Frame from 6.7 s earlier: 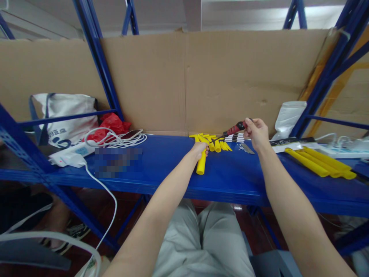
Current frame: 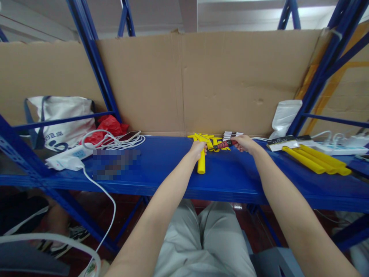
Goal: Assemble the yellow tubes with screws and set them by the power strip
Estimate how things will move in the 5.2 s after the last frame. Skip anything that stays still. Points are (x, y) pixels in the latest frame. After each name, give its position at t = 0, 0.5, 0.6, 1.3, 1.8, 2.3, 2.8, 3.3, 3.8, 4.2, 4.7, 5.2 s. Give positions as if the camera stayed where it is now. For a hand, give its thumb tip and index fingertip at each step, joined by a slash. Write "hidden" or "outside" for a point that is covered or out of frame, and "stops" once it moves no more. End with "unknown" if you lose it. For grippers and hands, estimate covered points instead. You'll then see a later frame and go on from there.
red and black screwdriver: (221, 145) (214, 153) (214, 153) stops
yellow T-shaped tube assembly: (202, 157) (202, 158) (202, 157) (202, 157) (202, 156) (203, 156) (203, 157) (204, 153) (212, 147) stops
left hand: (207, 143)/(208, 140) (207, 144)/(208, 141) (207, 144)/(208, 141) (207, 144)/(208, 141) (207, 144)/(208, 141) (208, 144)/(208, 142) (209, 143)/(210, 142) (211, 149)/(212, 135) (211, 153)/(221, 145) (211, 151)/(220, 144) (211, 151)/(218, 142) (211, 151)/(221, 141)
right hand: (228, 138)/(233, 141) (221, 151)/(225, 153) (221, 151)/(226, 154) (243, 145)/(240, 146) (243, 151)/(236, 148) (240, 150)/(237, 151) (238, 150)/(235, 152) (237, 147)/(234, 150) (224, 141)/(223, 141) (223, 145)/(222, 146) (222, 144)/(221, 142) (224, 143)/(224, 145)

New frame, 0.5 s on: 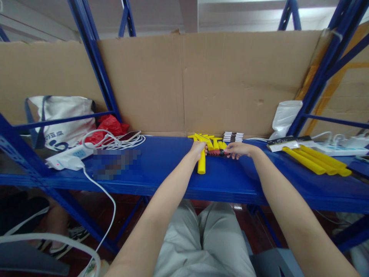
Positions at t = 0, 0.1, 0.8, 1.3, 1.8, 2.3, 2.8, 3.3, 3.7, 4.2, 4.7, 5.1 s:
yellow T-shaped tube assembly: (202, 158) (202, 158) (202, 157) (202, 157) (203, 157) (203, 157) (204, 153) (212, 147) stops
left hand: (207, 144)/(208, 141) (207, 144)/(208, 141) (207, 144)/(208, 141) (207, 144)/(208, 142) (207, 144)/(208, 142) (209, 144)/(210, 142) (211, 150)/(212, 136) (211, 153)/(221, 145) (211, 152)/(220, 144) (211, 152)/(218, 142) (211, 152)/(221, 142) (211, 151)/(221, 140)
right hand: (221, 152)/(225, 153) (221, 152)/(225, 154) (243, 146)/(240, 147) (243, 151)/(236, 149) (240, 151)/(237, 151) (238, 151)/(235, 153) (237, 147)/(234, 150) (224, 141)/(223, 142) (223, 145)/(222, 147) (221, 144)/(221, 142) (224, 143)/(224, 146) (231, 139)/(228, 141)

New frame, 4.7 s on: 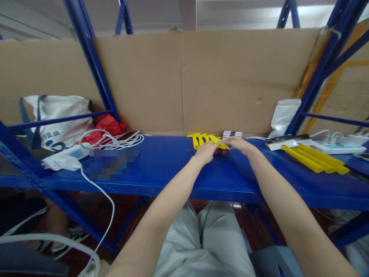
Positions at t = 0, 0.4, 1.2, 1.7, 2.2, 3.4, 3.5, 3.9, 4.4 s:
yellow T-shaped tube assembly: (212, 146) (212, 145) (208, 152) (208, 152) (210, 156) (209, 152) (207, 151) stops
left hand: (210, 151)/(220, 141) (210, 150)/(220, 140) (214, 146)/(210, 134) (213, 146)/(212, 136) (218, 149)/(218, 137) (214, 145)/(212, 134) (212, 144)/(209, 134) (210, 146)/(209, 136) (208, 146)/(207, 137)
right hand: (223, 143)/(223, 145) (230, 139)/(227, 140) unknown

